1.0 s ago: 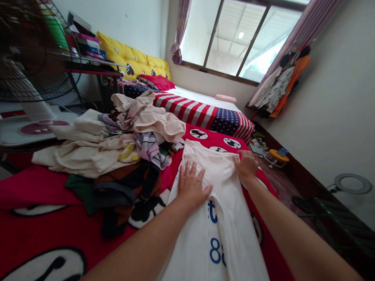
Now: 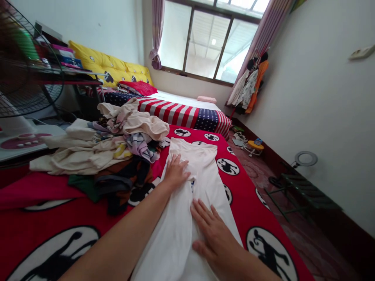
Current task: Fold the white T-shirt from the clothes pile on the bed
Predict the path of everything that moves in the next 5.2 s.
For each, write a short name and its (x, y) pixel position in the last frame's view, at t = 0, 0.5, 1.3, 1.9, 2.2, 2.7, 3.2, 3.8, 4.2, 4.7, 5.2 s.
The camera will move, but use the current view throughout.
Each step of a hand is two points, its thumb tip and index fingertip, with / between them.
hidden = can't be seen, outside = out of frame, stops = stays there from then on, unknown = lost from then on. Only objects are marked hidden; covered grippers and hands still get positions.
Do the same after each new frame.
white T-shirt with blue print: (189, 205) (189, 192) (194, 183) (192, 183) (187, 186) (190, 186) (189, 190) (191, 222) (195, 234) (198, 228) (196, 172)
left hand: (189, 172)/(190, 162) (206, 164)/(211, 159) (218, 145)/(214, 144) (211, 147)/(208, 142) (208, 147)/(209, 147) (203, 146)/(202, 143) (186, 151)/(186, 149) (159, 222)/(169, 219) outside outside (180, 155)/(176, 156)
right hand: (194, 243)/(189, 209) (203, 197)/(201, 181) stops

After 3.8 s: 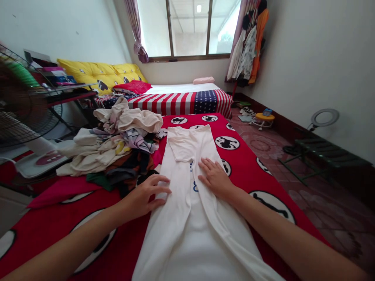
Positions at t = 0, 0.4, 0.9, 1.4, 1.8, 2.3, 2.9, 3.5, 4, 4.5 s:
white T-shirt with blue print: (192, 195) (193, 203) (190, 196) (192, 153) (194, 155) (193, 185) (186, 177) (181, 180) stops
left hand: (163, 199)/(171, 195) (141, 247)/(157, 240) (145, 274)/outside (173, 140)/(171, 142) (176, 170)/(172, 155) (158, 196)/(162, 178) (167, 148)/(165, 141) (174, 150)/(176, 147) (174, 150)/(180, 156) (172, 153)/(177, 150)
right hand: (199, 176)/(198, 164) (246, 229)/(224, 223) unknown

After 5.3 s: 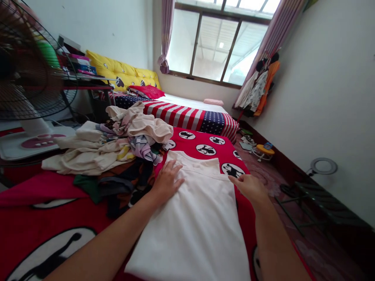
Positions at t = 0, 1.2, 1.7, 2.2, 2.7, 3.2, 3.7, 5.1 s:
white T-shirt with blue print: (196, 215) (188, 215) (194, 215) (190, 213) (191, 204) (194, 205) (193, 211) (194, 201)
left hand: (182, 178)/(183, 167) (175, 173)/(170, 161) (173, 163)/(171, 164) (175, 166)/(177, 160) (175, 160)/(177, 155) (177, 176)/(179, 160) (187, 201)/(186, 200) (170, 168)/(179, 161)
right hand: (230, 177)/(237, 186) (200, 214)/(204, 201) (224, 172)/(215, 178) (215, 179)/(214, 172) (215, 168)/(215, 166) (216, 176)/(218, 165) (207, 197)/(201, 183) (174, 256)/(171, 221)

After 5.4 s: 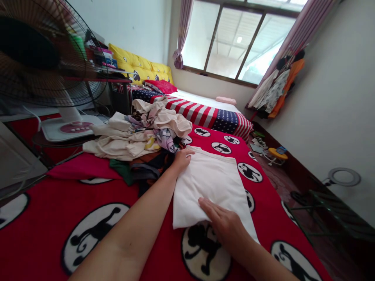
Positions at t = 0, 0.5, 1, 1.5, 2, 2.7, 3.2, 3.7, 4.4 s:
white T-shirt with blue print: (211, 187) (230, 186) (243, 184) (236, 192) (237, 190) (233, 192) (239, 192) (244, 141) (232, 143)
left hand: (190, 157)/(196, 153) (180, 139)/(189, 140) (180, 138)/(188, 141) (214, 158)/(216, 153) (229, 193)/(228, 179) (212, 169)/(212, 160) (202, 161)/(203, 154) (202, 160)/(203, 155) (203, 165)/(205, 159)

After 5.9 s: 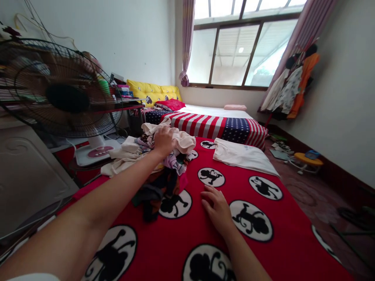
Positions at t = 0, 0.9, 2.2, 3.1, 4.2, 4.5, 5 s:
plain cream-white T-shirt: (174, 139) (208, 220) (213, 220) (200, 202) (203, 232) (203, 233) (201, 239)
left hand: (176, 139)/(176, 130) (216, 245)/(227, 238) (216, 202)/(221, 187) (180, 157)/(176, 147) (192, 176)/(196, 169) (181, 183)/(183, 180) (193, 190)/(199, 176)
right hand: (204, 200)/(199, 194) (229, 187)/(225, 184) (260, 187)/(258, 183) unknown

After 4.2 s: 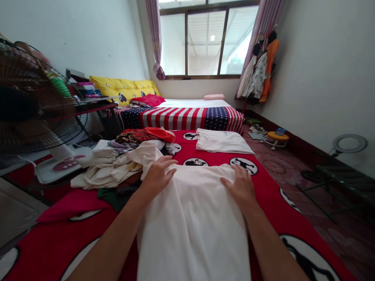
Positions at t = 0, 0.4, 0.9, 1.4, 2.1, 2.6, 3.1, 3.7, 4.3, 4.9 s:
plain cream-white T-shirt: (193, 219) (193, 220) (192, 225) (191, 222) (192, 225) (189, 220) (192, 215) (193, 215) (192, 207) (190, 221)
left hand: (175, 169)/(178, 161) (165, 178)/(166, 175) (177, 183)/(182, 168) (174, 181)/(175, 176) (185, 181)/(183, 181) (153, 151)/(149, 150) (165, 156)/(161, 154) (169, 159)/(167, 156) (136, 148)/(135, 147) (165, 170)/(170, 162)
right hand: (223, 177)/(230, 166) (234, 177)/(229, 177) (214, 202)/(211, 191) (261, 165)/(263, 164) (234, 167)/(235, 168) (209, 192)/(213, 191) unknown

